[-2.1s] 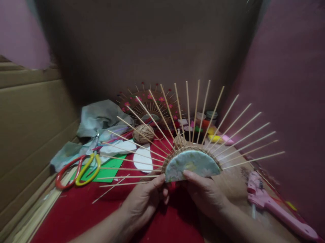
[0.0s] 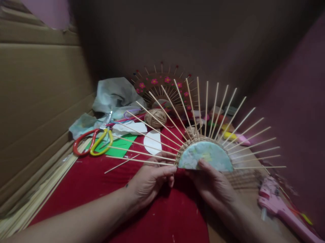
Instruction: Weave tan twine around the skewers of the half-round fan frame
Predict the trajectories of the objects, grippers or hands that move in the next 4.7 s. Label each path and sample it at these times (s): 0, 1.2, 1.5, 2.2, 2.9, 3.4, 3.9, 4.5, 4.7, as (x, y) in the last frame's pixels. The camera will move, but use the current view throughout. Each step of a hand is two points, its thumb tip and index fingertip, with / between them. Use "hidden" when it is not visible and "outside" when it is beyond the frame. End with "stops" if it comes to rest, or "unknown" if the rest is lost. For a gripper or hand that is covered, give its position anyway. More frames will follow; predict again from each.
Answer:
left hand: (177, 169)/(178, 160) (176, 165)/(179, 161) (175, 165)/(177, 156) (177, 168)/(179, 159) (177, 165)/(181, 161) (180, 171)/(183, 165) (178, 172)/(179, 165) stops
right hand: (198, 159)/(196, 155) (198, 160)/(195, 159) (197, 161)/(194, 159) (198, 161)/(192, 149) (196, 162)/(191, 153) (196, 162)/(192, 160) (197, 161)/(196, 158) stops

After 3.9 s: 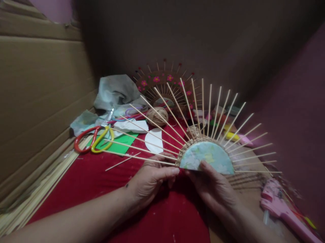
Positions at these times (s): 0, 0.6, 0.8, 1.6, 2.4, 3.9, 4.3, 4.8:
half-round skewer fan frame with pale blue base: (206, 149) (206, 149) (207, 149) (206, 150) (205, 150) (205, 150) (211, 152) (218, 151)
left hand: (180, 171)/(181, 164) (179, 165)/(179, 165) (179, 166)/(179, 163) (178, 165)/(177, 162) (179, 164)/(180, 159) (178, 163)/(180, 160) (179, 165)/(180, 164) (187, 184)/(189, 184)
right hand: (200, 161)/(199, 157) (199, 161)/(197, 157) (199, 160)/(198, 156) (198, 162)/(197, 157) (198, 163)/(196, 158) (197, 163)/(192, 160) (200, 169)/(192, 156) (203, 164)/(193, 164)

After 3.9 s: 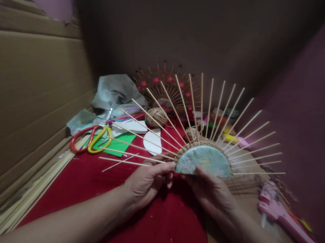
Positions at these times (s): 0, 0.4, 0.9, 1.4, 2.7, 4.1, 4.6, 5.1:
half-round skewer fan frame with pale blue base: (204, 153) (210, 155) (217, 154) (217, 155) (215, 155) (214, 156) (216, 159) hidden
tan twine strand: (175, 163) (177, 166) (180, 173) (181, 173) (181, 173) (180, 171) (199, 138) (195, 134)
left hand: (176, 165)/(178, 162) (177, 168)/(178, 166) (185, 188)/(186, 187) (188, 214)/(182, 209) (191, 200)/(183, 203) (187, 199)/(179, 196) (198, 137)/(192, 135) (188, 123)/(188, 125)
right hand: (195, 166)/(191, 162) (198, 172)/(191, 158) (201, 168)/(191, 167) (201, 168)/(195, 163) (197, 170)/(189, 171) (197, 170)/(189, 168) (197, 173)/(191, 158) unknown

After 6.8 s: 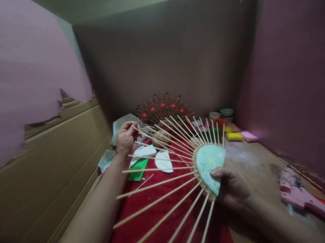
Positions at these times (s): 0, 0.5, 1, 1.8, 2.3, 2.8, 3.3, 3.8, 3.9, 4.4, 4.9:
half-round skewer fan frame with pale blue base: (205, 166) (218, 151) (221, 149) (216, 151) (218, 151) (218, 151) (222, 148) (219, 150) (217, 151) (213, 155) (213, 156)
tan twine strand: (154, 138) (153, 148) (158, 154) (170, 168) (162, 166) (158, 168) (168, 169) (181, 157) (180, 158) stops
left hand: (138, 125)/(135, 126) (119, 135)/(118, 133) unknown
right hand: (211, 175)/(203, 164) (212, 165)/(211, 154) (212, 162)/(215, 160) (209, 167)/(211, 163) (209, 166)/(212, 163) (210, 165)/(215, 163) (211, 160)/(210, 157) (207, 164)/(204, 161) (206, 166)/(203, 163) (203, 171)/(197, 168) (203, 172)/(196, 169)

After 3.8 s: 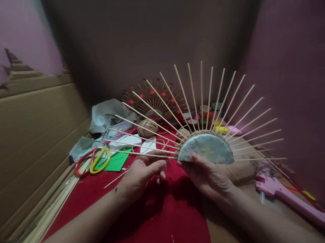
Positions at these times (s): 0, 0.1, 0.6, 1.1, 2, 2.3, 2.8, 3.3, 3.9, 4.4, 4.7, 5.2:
half-round skewer fan frame with pale blue base: (205, 141) (203, 142) (198, 146) (199, 146) (200, 147) (200, 147) (199, 147) (199, 147) (203, 142) (207, 140) stops
tan twine strand: (165, 147) (164, 148) (162, 150) (162, 150) (162, 151) (162, 152) (162, 152) (161, 152) (159, 148) (152, 152) (156, 152) (152, 155)
left hand: (166, 163)/(169, 157) (168, 161)/(169, 166) (170, 163)/(166, 176) (170, 164)/(168, 177) (171, 166)/(172, 180) (171, 166)/(174, 179) (171, 168)/(174, 178) (172, 169)/(174, 178) (153, 156)/(157, 153) (123, 151)/(120, 153) (127, 157)/(123, 161) (118, 157)/(113, 160)
right hand: (192, 155)/(189, 151) (190, 157)/(187, 153) (187, 162)/(181, 159) (186, 163)/(180, 160) (185, 163)/(175, 163) (185, 163)/(175, 162) (186, 162)/(178, 160) (186, 163)/(178, 159) (191, 156)/(190, 155) (191, 155)/(190, 154) (193, 155)/(192, 154) (192, 156)/(193, 152)

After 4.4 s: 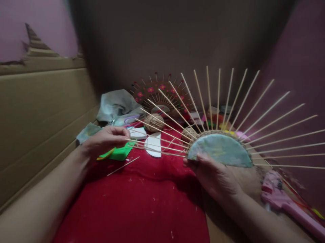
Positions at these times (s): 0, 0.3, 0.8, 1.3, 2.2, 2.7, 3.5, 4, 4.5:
half-round skewer fan frame with pale blue base: (219, 142) (220, 142) (218, 142) (216, 141) (217, 141) (211, 143) (218, 142) (215, 145) (211, 148)
tan twine strand: (157, 147) (161, 148) (157, 150) (154, 145) (151, 148) (158, 150) (176, 154) (174, 169) (176, 168)
left hand: (129, 142)/(127, 143) (132, 148)/(128, 151) (124, 147)/(119, 149) (119, 148)/(114, 149) (113, 150)/(109, 154) unknown
right hand: (200, 155)/(198, 153) (201, 155)/(201, 154) (201, 156)/(202, 152) (202, 158)/(204, 156) (200, 153)/(203, 152) (202, 158)/(208, 156) (204, 159)/(205, 154) (200, 162)/(201, 164) (201, 159)/(197, 160)

